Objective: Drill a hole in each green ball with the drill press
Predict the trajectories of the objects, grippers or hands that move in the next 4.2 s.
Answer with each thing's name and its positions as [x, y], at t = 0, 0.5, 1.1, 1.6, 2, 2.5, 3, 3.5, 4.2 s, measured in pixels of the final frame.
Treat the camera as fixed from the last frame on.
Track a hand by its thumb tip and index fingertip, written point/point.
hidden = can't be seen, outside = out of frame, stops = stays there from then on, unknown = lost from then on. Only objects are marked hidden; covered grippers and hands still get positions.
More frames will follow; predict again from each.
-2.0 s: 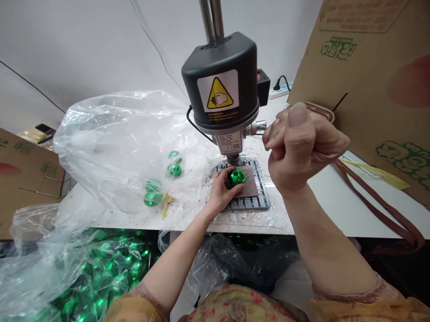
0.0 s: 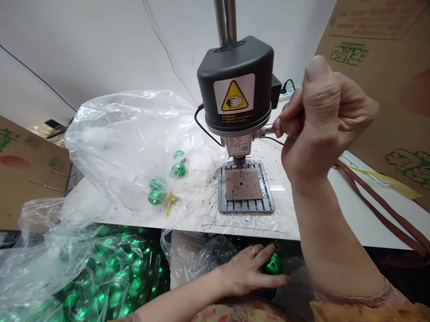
shiny green ball: [179, 170] [179, 170] [182, 167] [232, 177] [236, 176] [243, 177] [245, 179] [242, 178] [241, 177]
left hand: [270, 280]/[286, 279] [197, 171]/[202, 165] [187, 171]/[185, 164] [231, 171]/[219, 170] [237, 176]/[225, 171] [246, 184]/[238, 171] [249, 186]/[239, 172] stops
right hand: [307, 69]/[286, 123] [312, 75]/[283, 129] [311, 78]/[285, 132] [311, 77]/[284, 132] [310, 84]/[286, 136] [303, 61]/[281, 117] [304, 54]/[283, 115] [306, 95]/[282, 141] [296, 133]/[282, 163]

